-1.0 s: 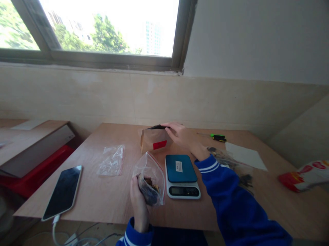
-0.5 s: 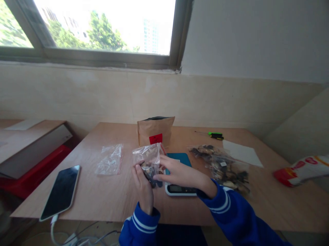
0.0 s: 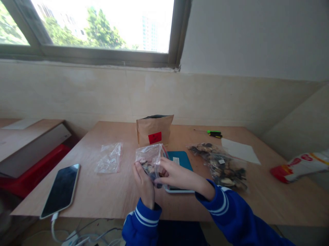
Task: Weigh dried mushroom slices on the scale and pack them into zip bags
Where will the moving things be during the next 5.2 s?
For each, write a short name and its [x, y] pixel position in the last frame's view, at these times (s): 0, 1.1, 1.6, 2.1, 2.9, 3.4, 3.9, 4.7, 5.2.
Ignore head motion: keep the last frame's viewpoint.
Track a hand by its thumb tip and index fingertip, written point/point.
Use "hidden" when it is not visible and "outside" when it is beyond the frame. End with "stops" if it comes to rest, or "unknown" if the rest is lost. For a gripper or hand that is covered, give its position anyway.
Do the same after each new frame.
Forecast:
clear zip bag with red seal: [150, 163] hidden [151, 165] [154, 165] [152, 166] [151, 160] [150, 160] [150, 155] [146, 149]
right hand: [155, 184]/[149, 171] [161, 116]/[159, 115] [163, 111]/[161, 108] [159, 115]/[154, 115] [163, 119]/[156, 118] [163, 120]/[159, 123] [156, 117]/[156, 113] [155, 121]/[157, 127] [157, 127]/[154, 126]

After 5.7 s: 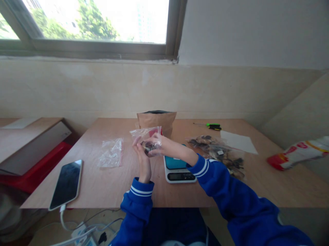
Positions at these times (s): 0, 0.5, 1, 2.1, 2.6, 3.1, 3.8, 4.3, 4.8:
clear zip bag with red seal: [147, 140] [146, 141] [149, 142] [148, 144] [148, 144] [146, 145] [149, 144] [150, 145] [156, 152]
bunch of dark dried mushroom slices: [149, 146] [149, 148] [161, 117] [159, 114] [159, 113] [159, 112] hidden hidden hidden
left hand: [138, 144]/[140, 138] [135, 143]/[139, 137] [137, 143]/[140, 139] [135, 145]/[139, 141] [134, 146]/[139, 141] [132, 146]/[137, 141] [136, 145]/[140, 140] [138, 146]/[141, 139] [145, 145]/[147, 140]
right hand: [149, 153]/[143, 145] [152, 150]/[150, 148] [163, 118]/[158, 111] [162, 116]/[155, 113] [155, 116]/[155, 113] [156, 114]/[153, 112] [154, 115]/[154, 118] [155, 151]/[147, 150] [147, 171]/[138, 151]

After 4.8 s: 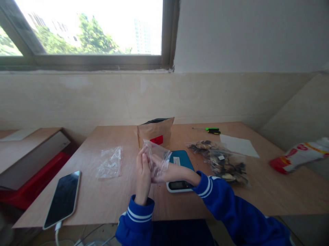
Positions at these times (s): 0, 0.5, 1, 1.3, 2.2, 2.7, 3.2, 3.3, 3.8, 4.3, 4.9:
clear zip bag with red seal: [155, 160] [153, 160] [153, 165] [145, 163] [139, 166] [141, 166] [141, 165] [141, 164] [144, 159] [150, 160] [154, 167]
bunch of dried mushroom slices: [150, 164] [149, 167] [151, 171] [155, 162] [159, 114] hidden hidden hidden hidden hidden hidden
left hand: [144, 154]/[146, 148] [141, 156]/[145, 154] [145, 158]/[146, 154] [136, 157]/[136, 152] [125, 163]/[127, 157] [128, 163]/[130, 157] [125, 161]/[130, 153] [124, 161]/[129, 152] [129, 161]/[130, 150] [135, 159]/[137, 150] [142, 159]/[144, 153]
right hand: [146, 182]/[136, 160] [150, 166]/[147, 164] [150, 173]/[148, 169] [154, 164]/[154, 158] [156, 117]/[153, 112] [156, 126]/[156, 131] [153, 122]/[150, 122] [156, 126]/[152, 125] [144, 169]/[136, 167] [140, 173]/[129, 169] [142, 174]/[134, 182]

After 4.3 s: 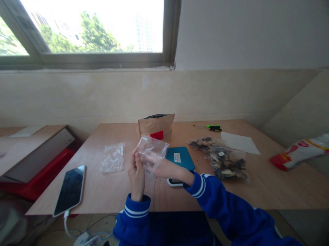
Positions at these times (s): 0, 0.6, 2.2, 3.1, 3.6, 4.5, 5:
clear zip bag with red seal: [151, 155] [155, 162] [110, 154] [114, 158] stops
labelled zip bag of mushroom slices: [226, 160] [226, 160] hidden hidden hidden [225, 161] [213, 163]
left hand: [137, 154]/[139, 146] [144, 154]/[146, 148] [105, 151]/[95, 147] [123, 161]/[120, 156] [121, 160]/[119, 157] [116, 156]/[116, 154] [166, 171]/[170, 171]
right hand: [142, 167]/[132, 163] [143, 168]/[136, 175] [159, 110]/[153, 111] [154, 117]/[156, 123] [159, 118]/[153, 114] [231, 157]/[232, 149] unknown

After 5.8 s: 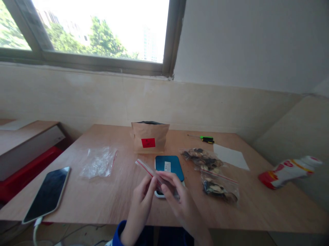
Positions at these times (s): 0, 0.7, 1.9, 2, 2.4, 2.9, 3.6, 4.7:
labelled zip bag of mushroom slices: [158, 180] [157, 184] [155, 175] [154, 175] [154, 176] [144, 174] [131, 171] [134, 171]
brown paper pouch with red label: [150, 137] [150, 137] [150, 137] [150, 137] [150, 137] [150, 137] [146, 137] [141, 137]
bunch of dried mushroom slices: hidden hidden hidden hidden hidden [155, 177] [152, 123] hidden
left hand: [156, 180]/[158, 179] [161, 182]/[158, 195] [147, 174]/[150, 166] [146, 173]/[149, 166] [148, 172]/[150, 170] unknown
right hand: [162, 186]/[156, 175] [167, 180]/[166, 185] [154, 179]/[156, 163] [153, 180]/[156, 160] [152, 184]/[149, 170] [151, 181]/[147, 179] [151, 123]/[148, 123] [152, 138]/[146, 134]

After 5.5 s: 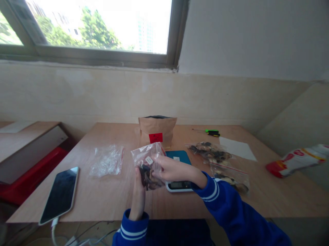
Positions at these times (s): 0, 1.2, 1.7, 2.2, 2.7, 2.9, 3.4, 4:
labelled zip bag of mushroom slices: [149, 167] [139, 169] [140, 169] [140, 169] [142, 166] [146, 167] [148, 170] [150, 171]
brown paper pouch with red label: [157, 132] [157, 132] [156, 136] [156, 139] [158, 134] stops
bunch of dried mushroom slices: [153, 175] [171, 116] [166, 121] hidden hidden hidden hidden hidden
left hand: [139, 165]/[147, 160] [124, 167]/[134, 162] [126, 167]/[136, 162] [125, 167]/[135, 162] [128, 168]/[137, 159] [133, 168]/[143, 159] [136, 165]/[144, 161] [137, 165]/[148, 165]
right hand: [152, 173]/[147, 172] [167, 121]/[165, 117] [164, 122]/[161, 118] [155, 130]/[154, 129] [158, 162]/[155, 164] [150, 175]/[150, 170] [149, 193]/[143, 186] [158, 170]/[156, 161]

